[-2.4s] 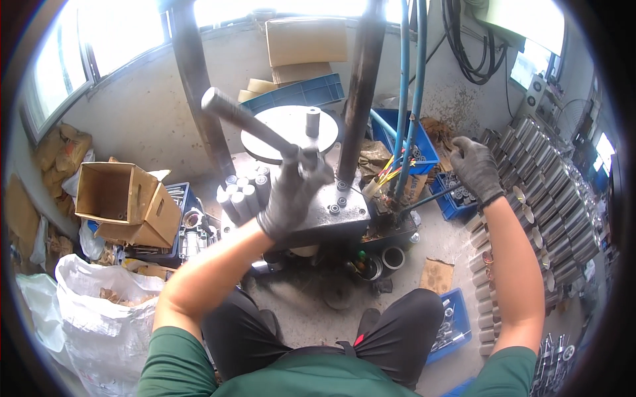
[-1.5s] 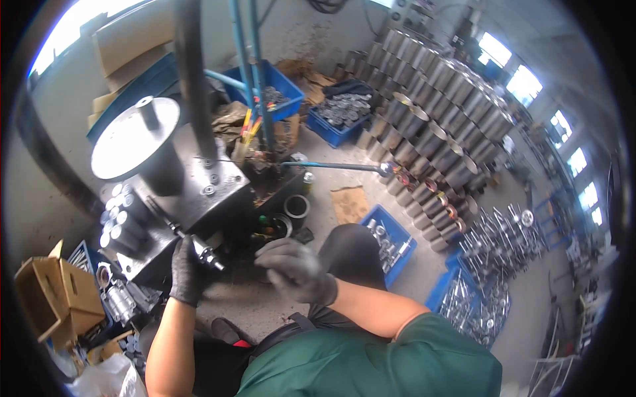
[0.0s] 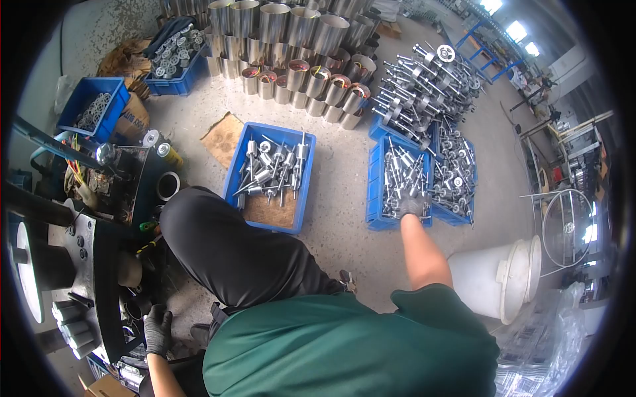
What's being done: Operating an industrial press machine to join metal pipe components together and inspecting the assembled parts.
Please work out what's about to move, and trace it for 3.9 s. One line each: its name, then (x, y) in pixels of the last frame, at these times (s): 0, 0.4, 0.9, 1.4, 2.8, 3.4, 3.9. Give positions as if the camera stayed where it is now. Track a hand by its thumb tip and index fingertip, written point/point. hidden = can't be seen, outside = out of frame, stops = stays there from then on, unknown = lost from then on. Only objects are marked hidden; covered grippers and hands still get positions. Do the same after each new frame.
steel rotor shaft: hidden hidden hidden (296, 157) (107, 305) (115, 299) (116, 301)
small ball bearing: (81, 240) (81, 240) (81, 240) (81, 240) (90, 231) (81, 271) (85, 273)
left hand: (169, 315)/(164, 308) (175, 318)/(168, 310) (177, 322)/(171, 317) (179, 313)/(172, 307) (105, 310)/(112, 298) (109, 310)/(124, 299) (105, 312)/(120, 296)
right hand: (403, 191)/(411, 193) (374, 187)/(373, 182) (276, 172)/(274, 185) (294, 158)/(294, 150) (94, 229)/(95, 222) (82, 260)/(84, 258) (89, 264)/(89, 260)

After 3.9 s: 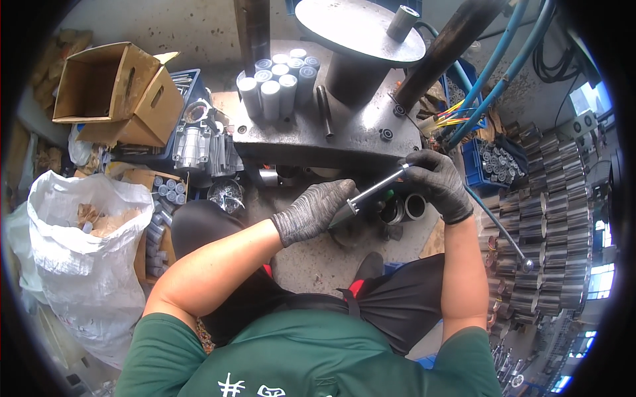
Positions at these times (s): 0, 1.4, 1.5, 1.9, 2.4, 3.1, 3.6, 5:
steel rotor shaft: (362, 198) (360, 197) (361, 197) (361, 200) (362, 203) (348, 203) (349, 204) (347, 213)
small ball bearing: (406, 169) (403, 170) (403, 172) (405, 178) (409, 184) hidden hidden hidden
left hand: (356, 186)/(359, 196) (355, 187)/(350, 197) (355, 187)/(350, 199) (355, 192)/(351, 199) (354, 195)/(353, 199) (340, 191)/(336, 200) (338, 194)/(333, 203) (345, 204)/(336, 210)
right hand: (410, 171)/(404, 164) (410, 171)/(403, 169) (408, 176)/(403, 172) (406, 189)/(405, 172) (410, 198)/(408, 178) (393, 200)/(387, 177) (387, 205)/(380, 186) (395, 196)/(384, 192)

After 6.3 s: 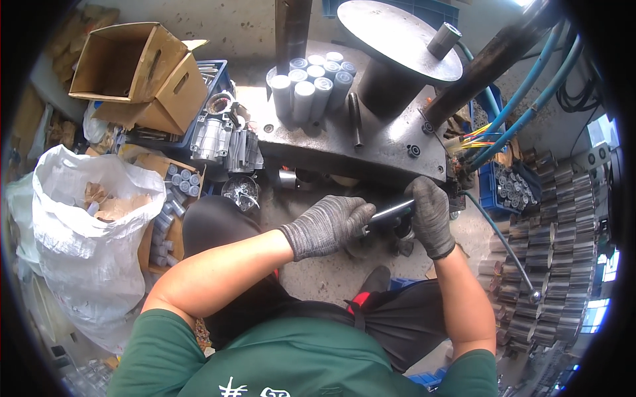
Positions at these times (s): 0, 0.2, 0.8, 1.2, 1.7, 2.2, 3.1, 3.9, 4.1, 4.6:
steel rotor shaft: (374, 218) (384, 224) (380, 213) (371, 203) (356, 206) (362, 211) (360, 200) (357, 159) (358, 161) (405, 108)
dark steel pressing tube: (356, 119) (356, 119) (356, 119) (356, 119) (354, 116) (354, 127) (360, 128) (248, 96) (244, 96) (263, 3)
small ball bearing: (414, 203) (413, 200) (406, 187) (380, 158) (355, 167) (362, 172) (361, 161) (306, 128) (308, 129) (357, 62)
small ball bearing: (413, 151) (413, 151) (413, 151) (413, 151) (413, 151) (413, 151) (415, 152) (397, 189) (394, 189) (446, 154)
left hand: (377, 207)/(363, 218) (385, 206)/(375, 230) (382, 193)/(377, 213) (367, 186)/(377, 193) (362, 206)/(360, 200) (372, 213)/(367, 208) (373, 205)/(371, 190) (378, 177)/(354, 136) (380, 184)/(354, 134) (438, 139)/(387, 51)
right hand: (420, 182)/(409, 193) (428, 180)/(413, 186) (416, 180)/(390, 174) (398, 140)/(376, 154) (369, 153)/(358, 135) (367, 166)/(361, 153) (407, 155)/(411, 151) (402, 195)/(389, 172) (401, 192)/(385, 174) (424, 171)/(385, 194)

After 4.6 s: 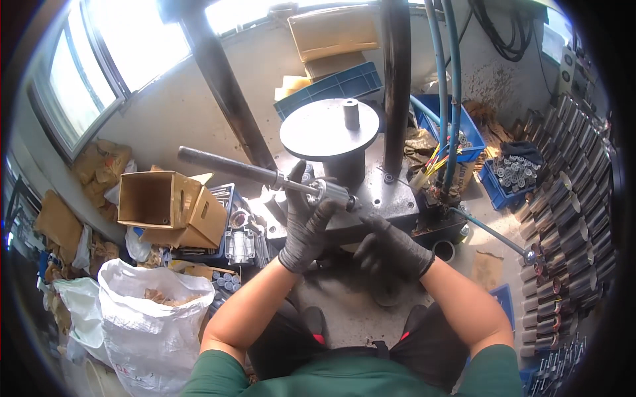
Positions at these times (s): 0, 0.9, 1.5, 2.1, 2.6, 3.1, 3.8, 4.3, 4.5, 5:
steel rotor shaft: (318, 191) (335, 73) (341, 76) (346, 72) stops
dark steel pressing tube: (227, 166) (325, 16) (330, 19) (336, 19) (337, 18) (337, 18) (338, 26) (340, 37) (340, 36) (339, 24)
blue press lever with ball knob: (492, 232) (492, 232) (483, 227) (478, 245) (478, 244) (481, 242) (479, 237) (490, 221) (489, 194) (479, 244)
small ball bearing: (279, 181) (330, 44) (335, 44) (341, 42) (341, 40) (342, 41) stops
left hand: (337, 199)/(301, 159) (348, 72)/(343, 67) (351, 72)/(346, 70) (356, 72)/(348, 72) (358, 70)/(350, 70) (358, 69)/(348, 68) (355, 68)/(348, 68) (349, 63)/(352, 69) stops
right hand: (371, 217)/(358, 245) (377, 271)/(373, 252) (492, 248)/(495, 231) (486, 295)/(494, 293) (485, 296)/(489, 289) (493, 291)/(491, 283) (495, 281)/(492, 271) (521, 209)/(516, 197) (521, 139)/(516, 130) (488, 295)/(490, 290)

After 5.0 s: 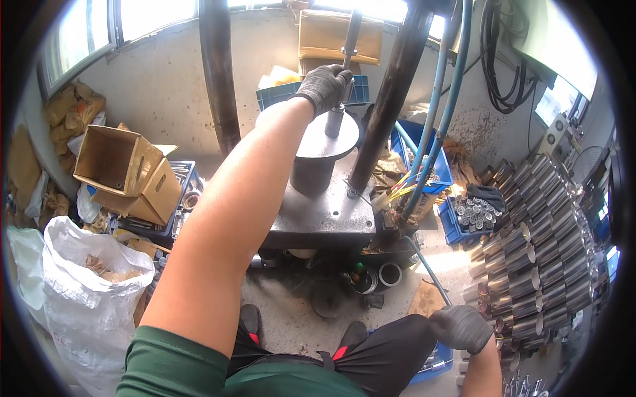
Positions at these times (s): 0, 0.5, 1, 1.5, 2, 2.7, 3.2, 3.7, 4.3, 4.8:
steel rotor shaft: (343, 79) (343, 79) (343, 80) (343, 81) (344, 80) (341, 82) (339, 71) (319, 247) (304, 255) (318, 295)
dark steel pressing tube: (353, 30) (351, 28) (351, 32) (351, 36) (352, 37) (349, 36) (343, 14) (286, 175) (288, 204) (285, 207)
blue press lever with ball knob: (430, 274) (433, 273) (432, 270) (431, 271) (431, 268) (445, 216) (447, 216) (449, 226) (436, 263) (457, 264)
small ball bearing: (349, 52) (348, 51) (348, 51) (349, 52) (350, 51) (348, 51) (342, 43) (307, 219) (294, 226) (318, 268)
small ball bearing: hidden hidden hidden hidden hidden hidden hidden hidden (310, 274) (315, 322)
left hand: (349, 73)/(348, 76) (349, 73)/(347, 76) (349, 72)/(347, 75) (349, 73)/(347, 77) (351, 73)/(346, 75) (350, 72)/(346, 75) (354, 85)/(343, 71) (332, 261)/(333, 232) (313, 247)/(313, 249) (316, 292)/(322, 286)
right hand: (434, 324)/(436, 319) (442, 317)/(440, 308) (442, 316)/(441, 310) (444, 319)/(440, 310) (449, 310)/(445, 302) (474, 142)/(475, 152) (470, 154)/(477, 144) (479, 177)/(484, 170) (476, 273)/(494, 256) (346, 292)/(329, 290)

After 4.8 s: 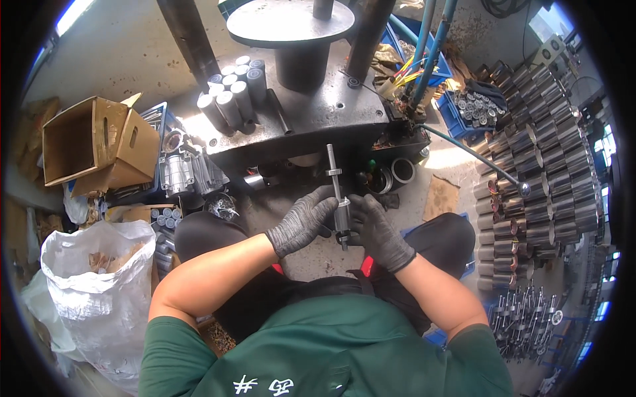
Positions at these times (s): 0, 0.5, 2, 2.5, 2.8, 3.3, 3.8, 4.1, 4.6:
steel rotor shaft: (340, 203) (396, 204) (465, 352) hidden hidden hidden hidden hidden hidden
steel rotor shaft: hidden hidden (459, 267) (459, 267) (459, 267) (459, 267) (459, 267) (459, 266) (425, 188)
small ball bearing: (334, 172) (401, 166) hidden hidden hidden hidden hidden hidden hidden
small ball bearing: (343, 236) (390, 240) hidden hidden hidden hidden hidden hidden hidden
left hand: (339, 200)/(342, 192) (340, 192)/(340, 183) (303, 217)/(304, 206) (294, 223)/(297, 217) (293, 219)/(291, 215) (309, 227)/(309, 217) (329, 234)/(330, 222) (349, 221)/(352, 206) (364, 201)/(378, 171)
right hand: (372, 194)/(349, 196) (430, 186)/(387, 194) (468, 347)/(466, 347) (429, 278)/(430, 275) (408, 257)/(410, 255) (417, 260)/(412, 261) (433, 256)/(427, 257) (467, 258)/(466, 265) (431, 197)/(439, 196)

